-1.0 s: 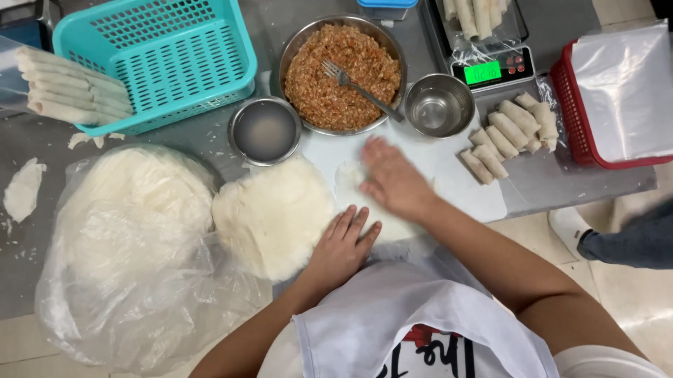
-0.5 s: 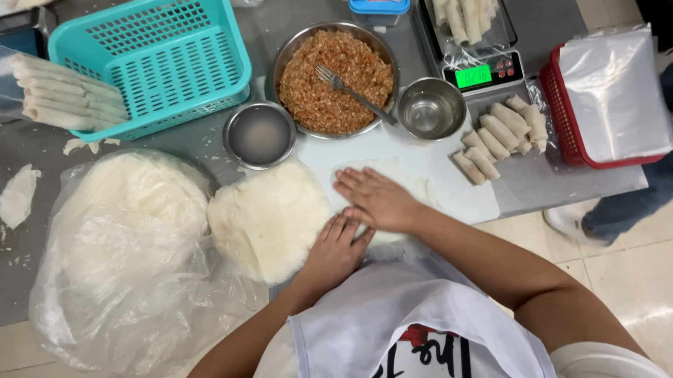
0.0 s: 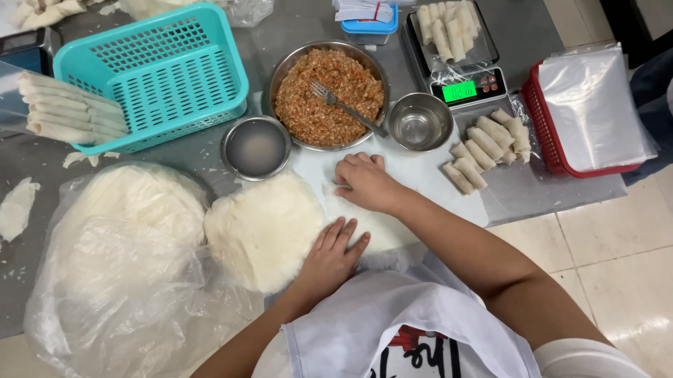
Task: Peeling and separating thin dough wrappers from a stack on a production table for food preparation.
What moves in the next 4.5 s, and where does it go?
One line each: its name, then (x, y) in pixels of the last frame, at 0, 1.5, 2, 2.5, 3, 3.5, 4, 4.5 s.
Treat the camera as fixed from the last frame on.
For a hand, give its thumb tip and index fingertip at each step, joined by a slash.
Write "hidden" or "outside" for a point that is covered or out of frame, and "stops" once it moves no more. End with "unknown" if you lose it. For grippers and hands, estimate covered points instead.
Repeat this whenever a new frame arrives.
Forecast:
right hand: (338, 195)/(343, 185) (359, 188)/(359, 180) (393, 156)/(393, 142) (394, 152)/(402, 139) (344, 223)/(338, 190) (344, 201)/(340, 172) (354, 199)/(366, 165) (405, 148)/(415, 134)

